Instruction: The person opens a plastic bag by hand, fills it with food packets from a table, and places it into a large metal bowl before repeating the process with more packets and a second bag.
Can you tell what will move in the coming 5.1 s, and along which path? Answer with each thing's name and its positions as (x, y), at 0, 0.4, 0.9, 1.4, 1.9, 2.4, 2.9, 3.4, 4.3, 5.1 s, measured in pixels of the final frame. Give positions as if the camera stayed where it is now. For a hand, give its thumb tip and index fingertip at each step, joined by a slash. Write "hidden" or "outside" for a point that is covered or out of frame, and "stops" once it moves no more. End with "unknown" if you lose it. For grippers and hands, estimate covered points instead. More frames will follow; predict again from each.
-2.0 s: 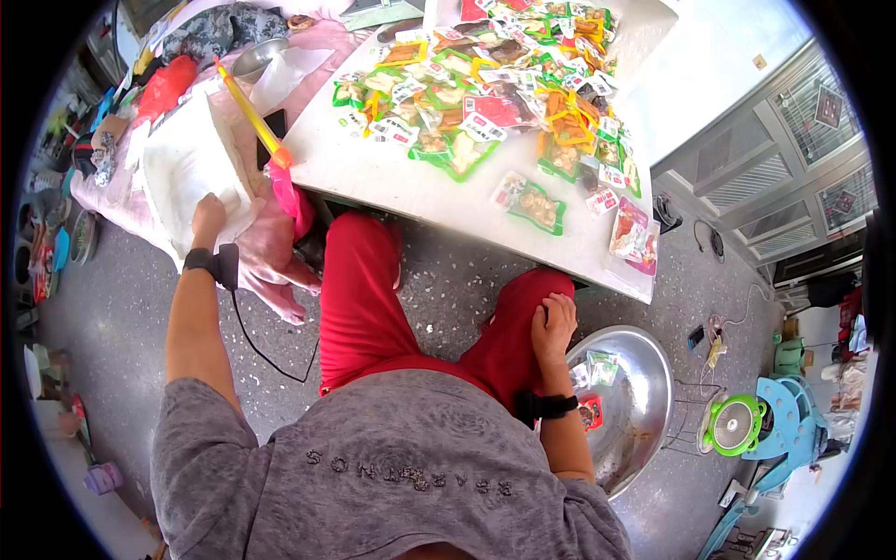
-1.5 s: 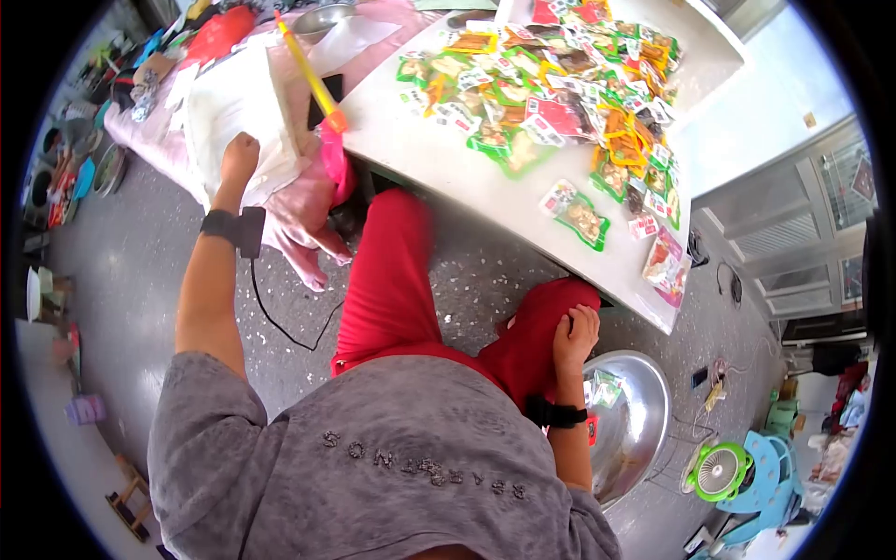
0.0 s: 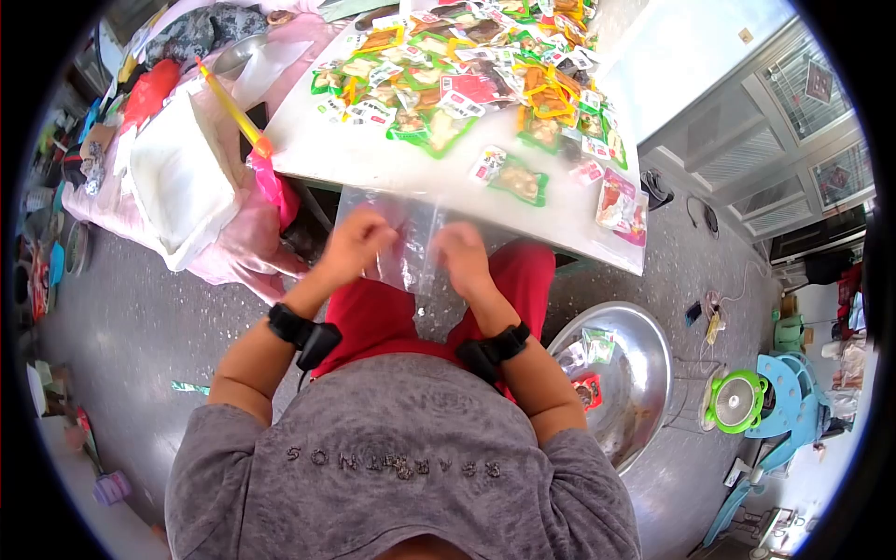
clear plastic zip bag: (396, 241) (382, 235) (380, 232) (375, 236) (363, 139) (380, 153) (393, 162) (403, 173) (409, 184) (420, 182)
green snack packet with white label: (511, 176) (511, 176) (511, 176) (511, 176) (511, 176) (499, 175) (497, 185) (477, 177) (398, 150) (424, 161)
left hand: (387, 233)/(380, 231) (429, 254)/(417, 252) (409, 238)/(408, 237) (404, 240)/(400, 227) (376, 189)/(381, 170) (428, 184)/(426, 179) (440, 178)/(438, 178) (465, 186)/(461, 187) (443, 151)/(436, 143) (400, 131)/(397, 127)
right hand: (440, 233)/(438, 233) (435, 237)/(431, 236) (424, 228)/(420, 228) (415, 234)/(412, 234) (434, 193)/(437, 186) (517, 187)/(533, 176) (533, 197)/(537, 195) (503, 196)/(505, 194) (468, 185)/(464, 178) (482, 173)/(487, 166)

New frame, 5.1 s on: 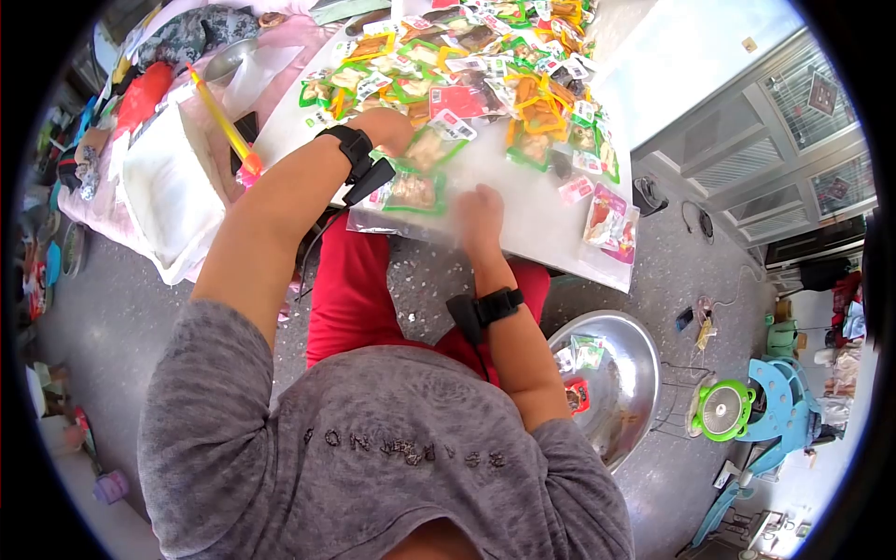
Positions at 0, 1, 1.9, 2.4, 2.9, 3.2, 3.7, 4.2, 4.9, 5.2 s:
clear plastic zip bag: (406, 203) (410, 201) (413, 205) (402, 201) (398, 201) (399, 201) (406, 199) (399, 197) (392, 198) (390, 193)
green snack packet with white label: (406, 192) (406, 192) (406, 192) (406, 192) (406, 192) (406, 192) (406, 192) (406, 192) (380, 191) (374, 191)
green snack packet with white label: hidden hidden (370, 111) (408, 120) (479, 224) (513, 216) (508, 217) (479, 209) (418, 204) (402, 187)
left hand: (387, 149)/(385, 144) (385, 140)/(390, 140) (372, 140)/(374, 119) (385, 140)/(392, 113) (453, 247)/(473, 239) (450, 235)/(446, 214) (450, 220)/(442, 217) (448, 216)/(443, 213) (440, 238)/(437, 233) (432, 233)/(428, 230)
right hand: (468, 194)/(474, 185) (472, 198)/(476, 187) (474, 196)/(484, 187) (468, 188)/(477, 182) (501, 225)/(492, 213) (527, 230)/(529, 215) (520, 231)/(525, 216) (487, 221)/(487, 203) (443, 214)/(433, 226) (426, 200)/(416, 201)

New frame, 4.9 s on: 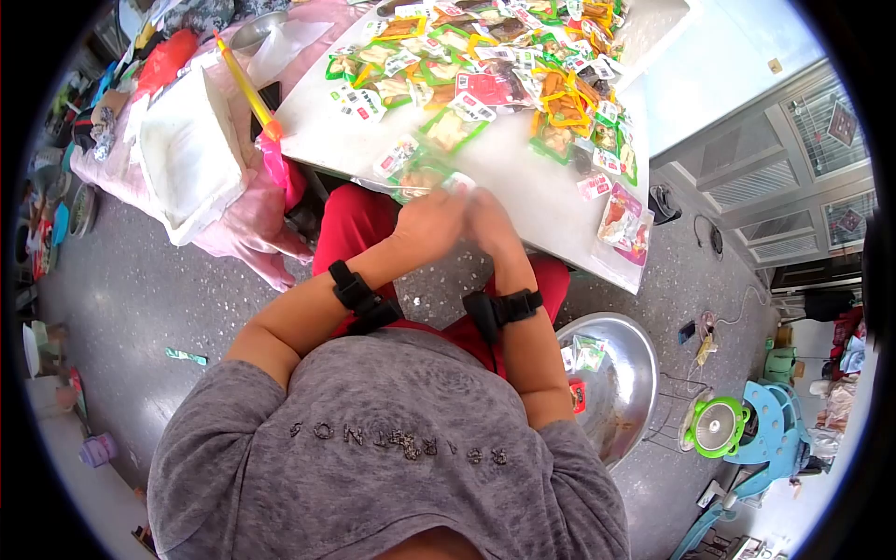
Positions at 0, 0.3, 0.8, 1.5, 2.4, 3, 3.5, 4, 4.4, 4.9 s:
clear plastic zip bag: (413, 171) (412, 166) (405, 163) (427, 156) (417, 161) stops
green snack packet with white label: (403, 160) (397, 161) (385, 159) (392, 144) (390, 156) stops
green snack packet with white label: (438, 179) (424, 162) (412, 154) (425, 137) (416, 157) stops
green snack packet with white label: (553, 140) (553, 140) (553, 140) (553, 138) (508, 192) (480, 191) (486, 230) (494, 263) (518, 218) (497, 199)
left hand: (457, 217)/(455, 211) (449, 210)/(446, 207) (446, 211)/(444, 198) (435, 187)/(434, 157) (473, 221)/(485, 191) (465, 203)/(470, 183) (468, 230)/(478, 216) (470, 264)/(493, 263) (453, 206)/(452, 181) (448, 187)/(446, 186)
right hand: (461, 194)/(451, 205) (447, 178)/(436, 178) (437, 181)/(426, 174) (559, 164)/(559, 165) (524, 215)/(520, 202) (537, 214)/(533, 205) (510, 232)/(506, 218) (530, 238)/(504, 230) (541, 236)/(543, 220) (516, 214)/(517, 199)

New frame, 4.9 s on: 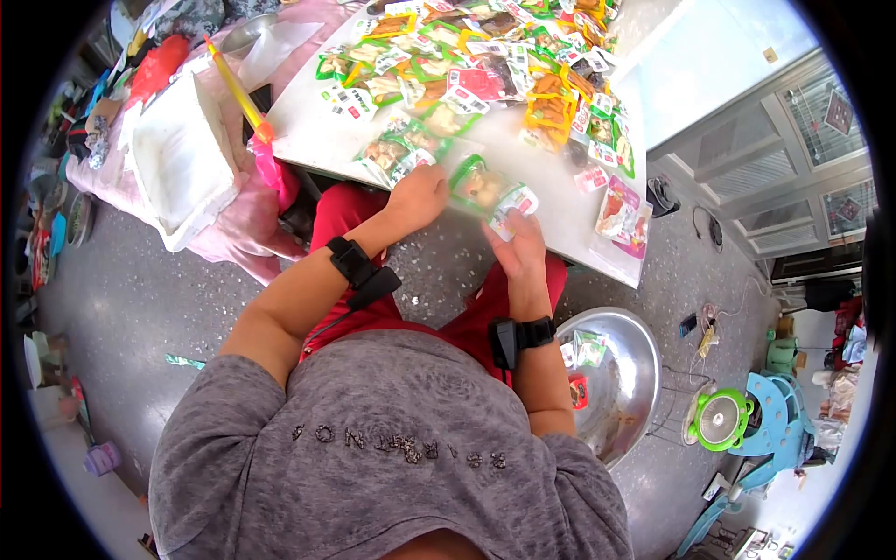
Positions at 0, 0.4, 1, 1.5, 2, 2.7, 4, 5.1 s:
clear plastic zip bag: (410, 158) (407, 156) (413, 157) (408, 158) (399, 164) (418, 168) (621, 380) (602, 421)
green snack packet with white label: (382, 154) (379, 155) (387, 153) (380, 156) (365, 161) hidden hidden hidden
green snack packet with white label: (491, 195) (472, 173) (446, 170) (425, 155) (406, 150) hidden hidden hidden
left hand: (441, 184)/(439, 183) (453, 183)/(447, 180) (450, 202)/(449, 196) (439, 203)/(438, 201) (426, 219)/(428, 181) (403, 164)/(417, 152) (430, 265)/(431, 266) (420, 267)/(420, 266)
right hand: (511, 209)/(512, 194) (480, 182)/(475, 165) (457, 178)/(449, 168) (439, 171)/(433, 164) (433, 169)/(430, 167) (500, 189)/(517, 164) (632, 388)/(628, 390) (585, 443)/(583, 443)

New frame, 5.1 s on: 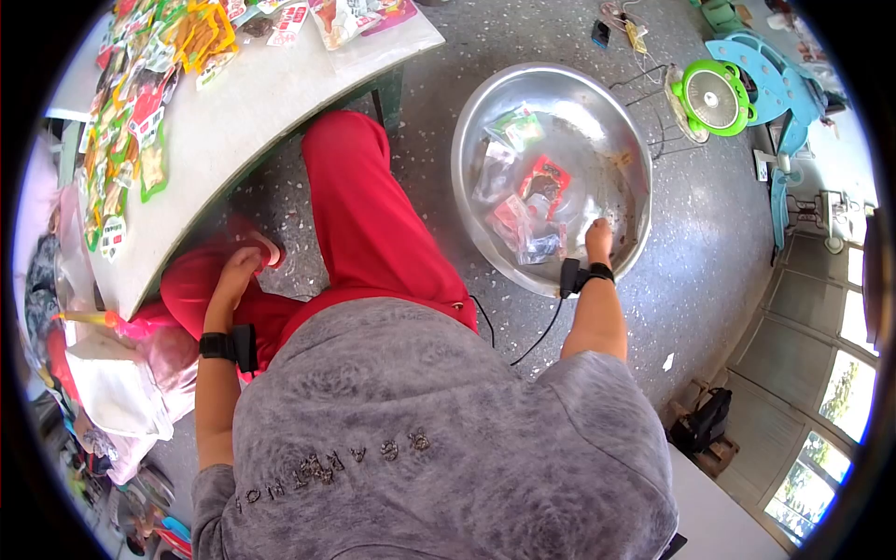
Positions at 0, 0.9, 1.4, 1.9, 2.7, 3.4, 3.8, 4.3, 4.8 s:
clear plastic zip bag: hidden hidden hidden hidden (176, 321) (175, 289) (174, 304) (181, 308) (149, 306)
left hand: (257, 255)/(262, 252) (165, 297)/(163, 287) (131, 382)/(131, 387) (114, 397)/(116, 395) (135, 324)/(147, 288) (146, 312)/(146, 314) (196, 278)/(191, 282) (194, 278)/(200, 280) (164, 294)/(157, 288)
right hand: (593, 223)/(592, 223) (346, 171)/(344, 154) (320, 182)/(317, 169) (317, 184)/(312, 172) (187, 259)/(184, 263) (186, 240)/(189, 244) (180, 263)/(183, 260) (180, 265)/(184, 269) (158, 269)/(160, 265)

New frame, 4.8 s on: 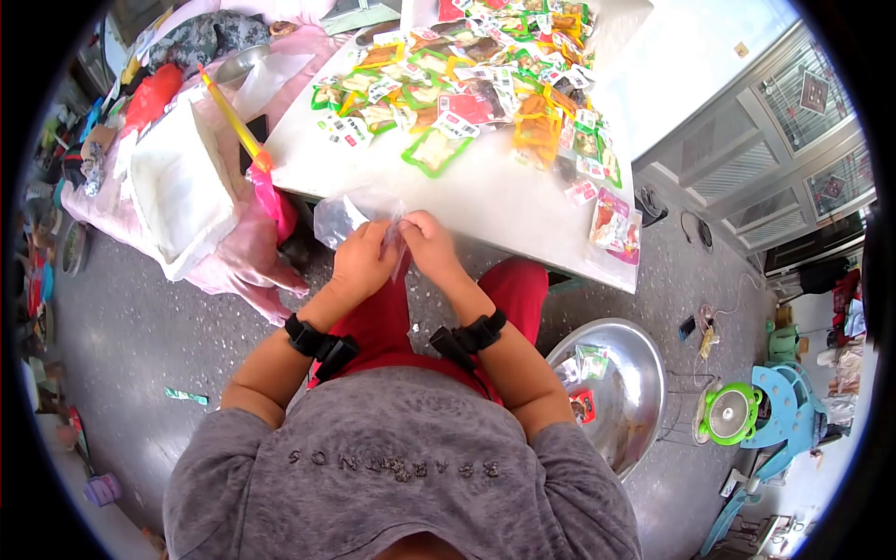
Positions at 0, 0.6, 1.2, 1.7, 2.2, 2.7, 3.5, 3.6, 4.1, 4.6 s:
clear plastic zip bag: (360, 227) (385, 119) (418, 169) (420, 171) (445, 179) (447, 182) (442, 181) (446, 184) (448, 184) (442, 178)
light green packet of pale food: (440, 146) (448, 145) (468, 198) (503, 212) (535, 223) (526, 226) (505, 219) (503, 217) (458, 188) (469, 184)
left hand: (388, 242)/(386, 230) (424, 141)/(422, 135) (442, 203)/(445, 198) (446, 194)/(442, 192) (487, 201)/(482, 204) (490, 204)/(485, 206) (490, 206)/(483, 206) (493, 210)/(487, 210) (490, 201)/(485, 202) (469, 201)/(464, 199)
right hand: (404, 224)/(403, 223) (451, 207)/(450, 204) (496, 185)/(502, 180) (533, 226)/(532, 213) (557, 247)/(553, 222) (550, 246)/(546, 227) (514, 243)/(513, 239) (520, 237)/(516, 240) (495, 209)/(496, 212) (500, 203)/(495, 210)

